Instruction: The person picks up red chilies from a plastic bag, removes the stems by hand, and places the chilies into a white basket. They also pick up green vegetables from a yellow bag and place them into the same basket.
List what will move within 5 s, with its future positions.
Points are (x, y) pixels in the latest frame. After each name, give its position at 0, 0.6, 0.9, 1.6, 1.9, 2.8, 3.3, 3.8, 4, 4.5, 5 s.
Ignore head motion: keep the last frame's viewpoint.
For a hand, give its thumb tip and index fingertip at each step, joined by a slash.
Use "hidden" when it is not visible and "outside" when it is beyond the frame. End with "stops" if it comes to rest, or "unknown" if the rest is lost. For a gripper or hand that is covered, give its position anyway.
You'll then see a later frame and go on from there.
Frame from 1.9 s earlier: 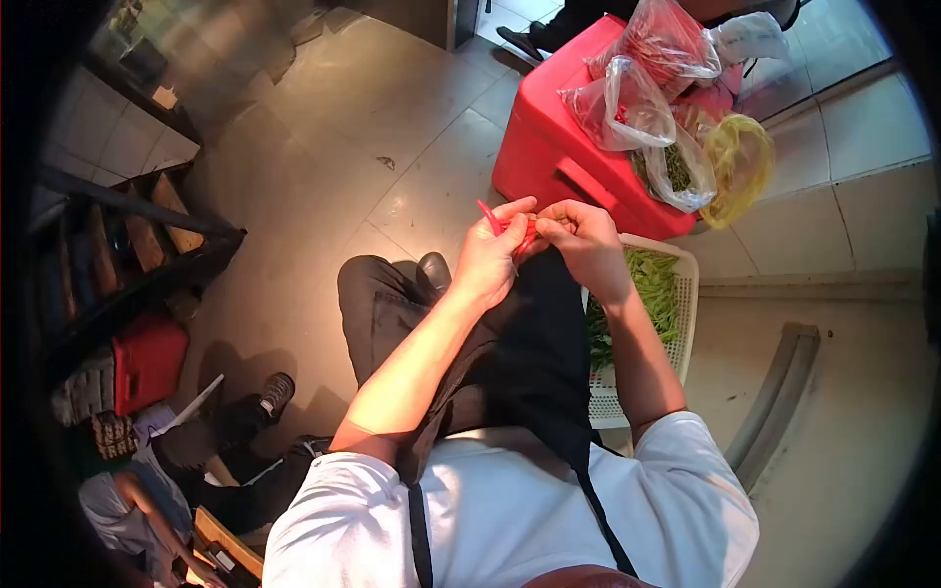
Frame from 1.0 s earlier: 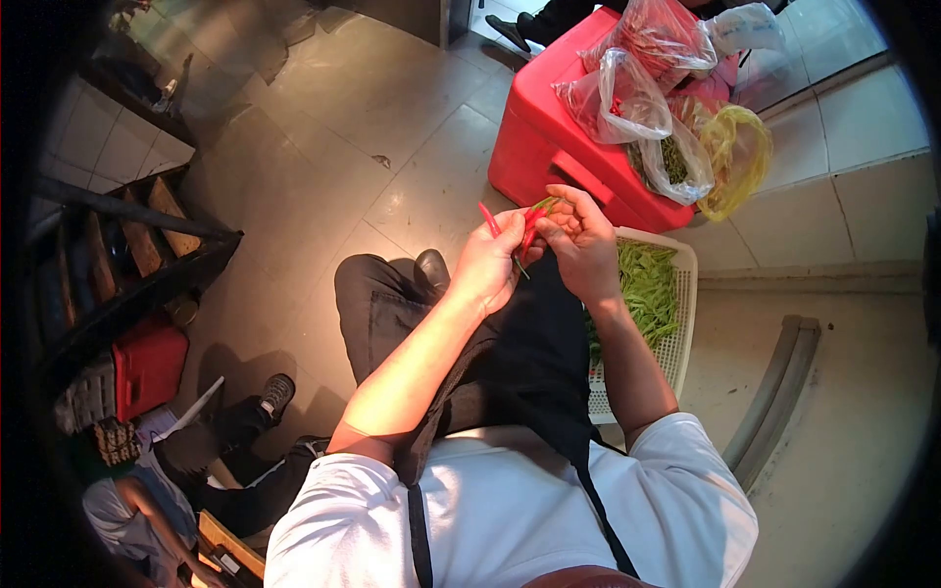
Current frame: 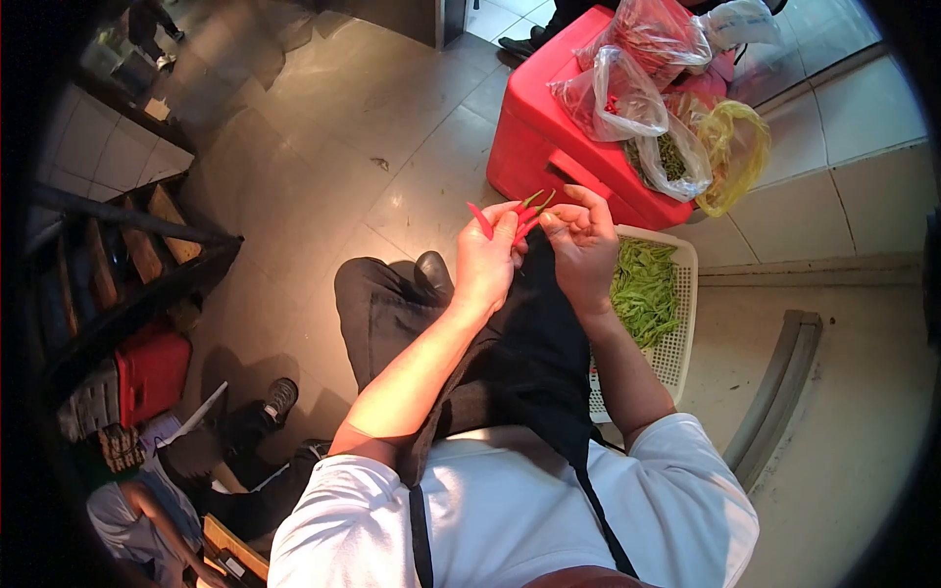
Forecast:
small bunch of red chilies: (513, 220) (508, 206) (503, 205) (507, 204) (524, 201) (533, 219) (545, 230) (544, 211) (538, 199) (505, 208) (484, 188)
left hand: (510, 211)/(521, 208) (507, 204)/(513, 196) (505, 198)/(515, 196) (515, 195)/(523, 198) (526, 193)/(537, 210) (531, 209)/(541, 228) (547, 217)/(550, 235) (547, 201)/(554, 220) (541, 189)/(550, 200) (528, 193)/(538, 196) (462, 163)/(484, 149)
right hand: (551, 214)/(563, 192) (544, 209)/(562, 184) (557, 205)/(570, 178) (628, 173)/(641, 159) (678, 146)/(684, 136) (571, 207)/(577, 171) (569, 218)/(573, 182) (682, 146)/(688, 142) (623, 173)/(622, 148) (634, 149)/(629, 146) (540, 177)/(546, 162)

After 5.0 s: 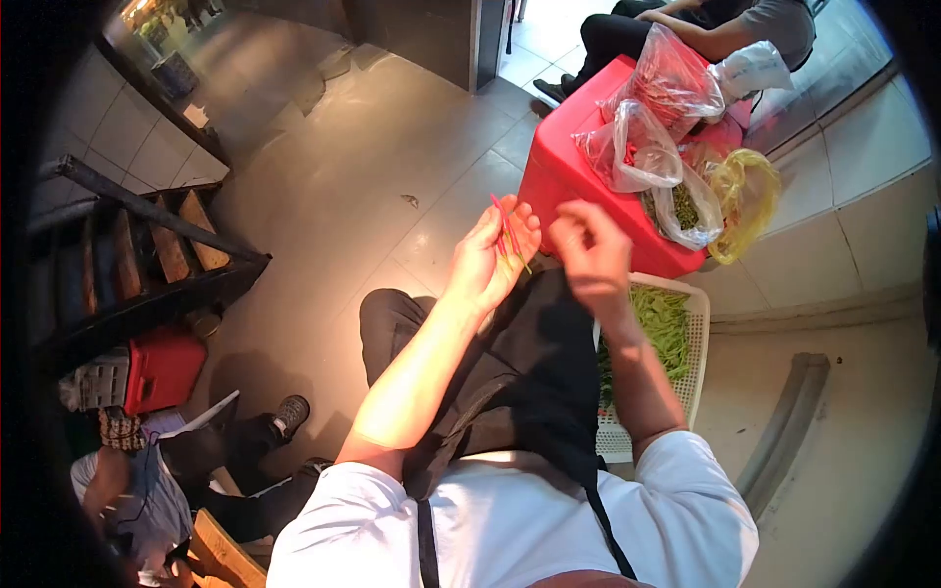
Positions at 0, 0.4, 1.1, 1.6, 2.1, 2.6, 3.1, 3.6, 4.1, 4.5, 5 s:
small bunch of red chilies: (509, 232) (491, 227) (397, 109) (272, 3) (241, 5) outside outside hidden hidden hidden hidden
clear plastic strip curtain: (243, 71) (243, 71) (243, 71) (243, 71) (243, 71) (243, 71) (243, 71) outside outside outside outside
left hand: (490, 208)/(511, 197) (474, 205)/(486, 200) (383, 100)/(386, 94) outside (227, 6)/(243, 3) (220, 24)/(230, 20) outside outside outside outside outside
right hand: (559, 224)/(565, 211) (516, 243)/(520, 231) (406, 117)/(412, 113) (282, 3)/outside outside outside outside outside outside outside outside

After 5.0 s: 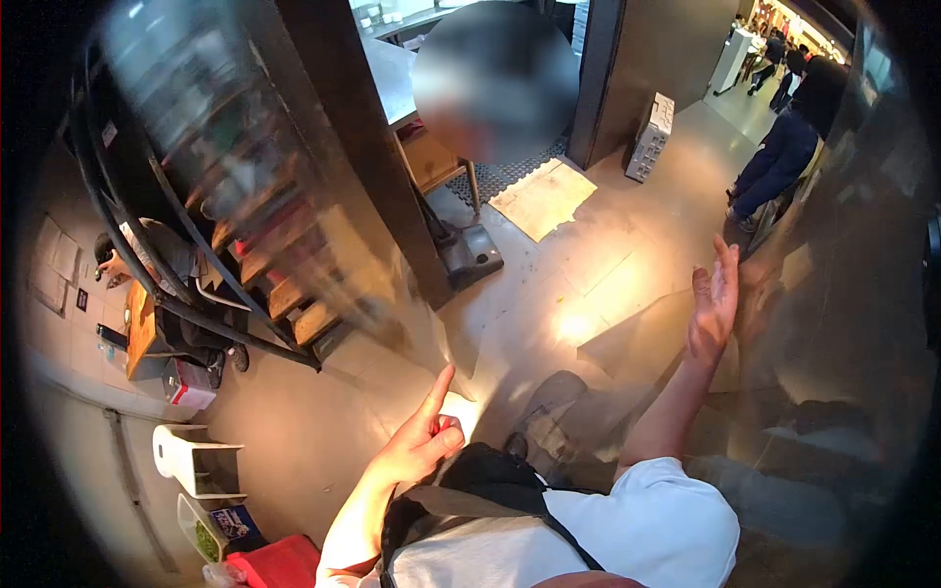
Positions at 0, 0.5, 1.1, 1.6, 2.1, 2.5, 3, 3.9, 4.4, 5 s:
small bunch of red chilies: hidden hidden (197, 479) hidden hidden hidden (171, 567) (176, 535) (213, 527) (214, 470)
white plastic chair: (191, 459) (191, 459) (191, 459) (191, 459) (191, 459) (191, 459) (191, 459) (191, 459) (196, 452) (203, 443)
clear plastic strip curtain: (691, 316) (315, 446) stops
left hand: (464, 435)/(451, 370) (282, 434)/(301, 437) (184, 479)/(190, 475) (143, 473)/(149, 466) (140, 492)/(144, 487) (131, 516)/(133, 513) (172, 573)/(173, 573) (175, 532)/(178, 533) (211, 526)/(214, 525) (212, 470)/(213, 469)
right hand: (701, 265)/(717, 238) (536, 348)/(548, 326) (203, 465)/(201, 460) (158, 460)/(158, 462) (149, 480)/(150, 483) (142, 507)/(143, 511) (172, 564)/(176, 567) (173, 535)/(176, 536) (213, 531)/(214, 529) (192, 459)/(194, 463)

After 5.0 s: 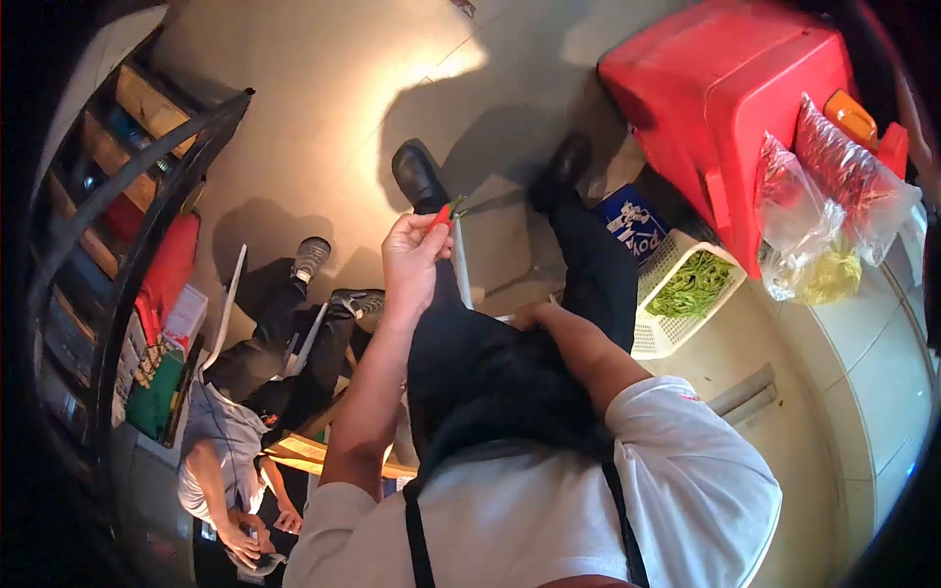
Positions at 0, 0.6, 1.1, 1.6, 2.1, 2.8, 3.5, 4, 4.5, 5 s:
small bunch of red chilies: (443, 218) (516, 154) (604, 240) (665, 400) (719, 367) (731, 318) (687, 396) (702, 392) (704, 386) (686, 382)
white plastic chair: (478, 306) (537, 267) (640, 402) hidden hidden hidden hidden hidden hidden hidden
left hand: (443, 224)/(437, 221) (516, 160)/(513, 154) (598, 248)/(595, 240) (653, 404)/(658, 394) (714, 372)/(716, 362) (730, 320)/(728, 310) (682, 402)/(683, 391) (699, 399)/(700, 386) (698, 385)/(701, 373) (680, 388)/(682, 375)
right hand: (502, 325)/(513, 320) (533, 290)/(538, 282) (607, 284)/(612, 275) (672, 407)/(676, 394) (727, 370)/(719, 367) (748, 314)/(743, 312) (734, 397)/(733, 392) (807, 307)/(813, 301) (710, 396)/(719, 387) (693, 384)/(709, 379)

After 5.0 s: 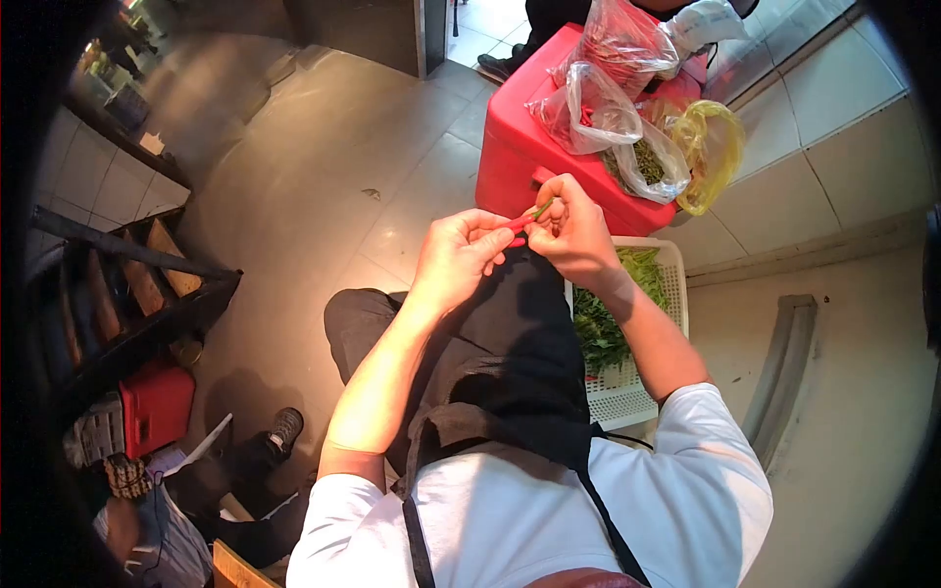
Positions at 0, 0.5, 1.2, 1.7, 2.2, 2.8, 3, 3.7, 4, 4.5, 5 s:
small bunch of red chilies: (518, 226) (529, 223) (537, 228) (511, 241) (613, 112) hidden hidden hidden hidden hidden hidden
yellow plastic bag: (706, 153) (706, 153) (706, 153) (706, 153) (706, 153) (706, 153) (701, 151) (699, 131) (700, 134) (707, 110) (712, 134)
left hand: (509, 232)/(510, 227) (524, 226)/(526, 227) (532, 226)/(535, 228) (508, 236)/(513, 233) (613, 109)/(618, 99) (555, 223)/(552, 220) (545, 231)/(550, 232) (536, 229)/(544, 230) (535, 229)/(543, 229) (534, 237)/(540, 235) (536, 239)/(540, 236)
right hand: (531, 226)/(538, 204) (574, 213)/(574, 203) (558, 212)/(560, 181) (590, 207)/(592, 200) (646, 239)/(649, 236) (702, 165)/(703, 157) (673, 168)/(673, 158) (681, 96)/(690, 84) (693, 140)/(692, 130) (726, 123)/(721, 115) (712, 173)/(700, 164)

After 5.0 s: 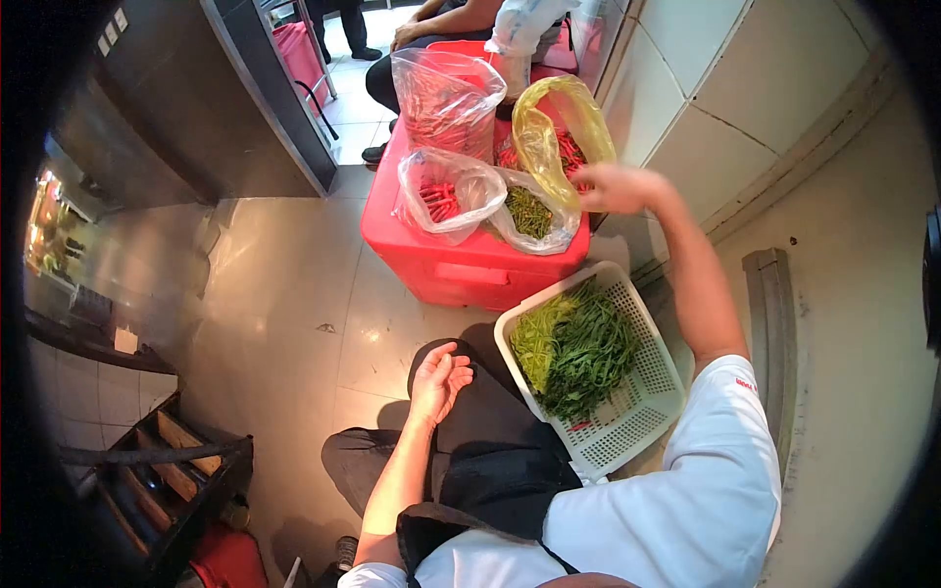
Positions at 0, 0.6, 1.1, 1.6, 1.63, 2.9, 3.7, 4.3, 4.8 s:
handful of red chilies with stems: hidden hidden (594, 123) (598, 118) (596, 118) (427, 308) (353, 416) (366, 412) (369, 402)
left hand: (446, 354)/(453, 345) (446, 348)/(452, 338) (444, 353)/(451, 342) (444, 354)/(450, 343) (444, 354)/(450, 343) (380, 322)/(411, 287) (327, 404)/(340, 376) (351, 393)/(367, 381) (347, 389)/(356, 376)
right hand: (591, 197)/(577, 191) (546, 161)/(551, 151) (571, 128)/(572, 119) (589, 121)/(591, 113) (588, 122)/(590, 115) (412, 290)/(413, 269) (335, 373)/(328, 374) (322, 370)/(324, 369) (344, 402)/(335, 380)

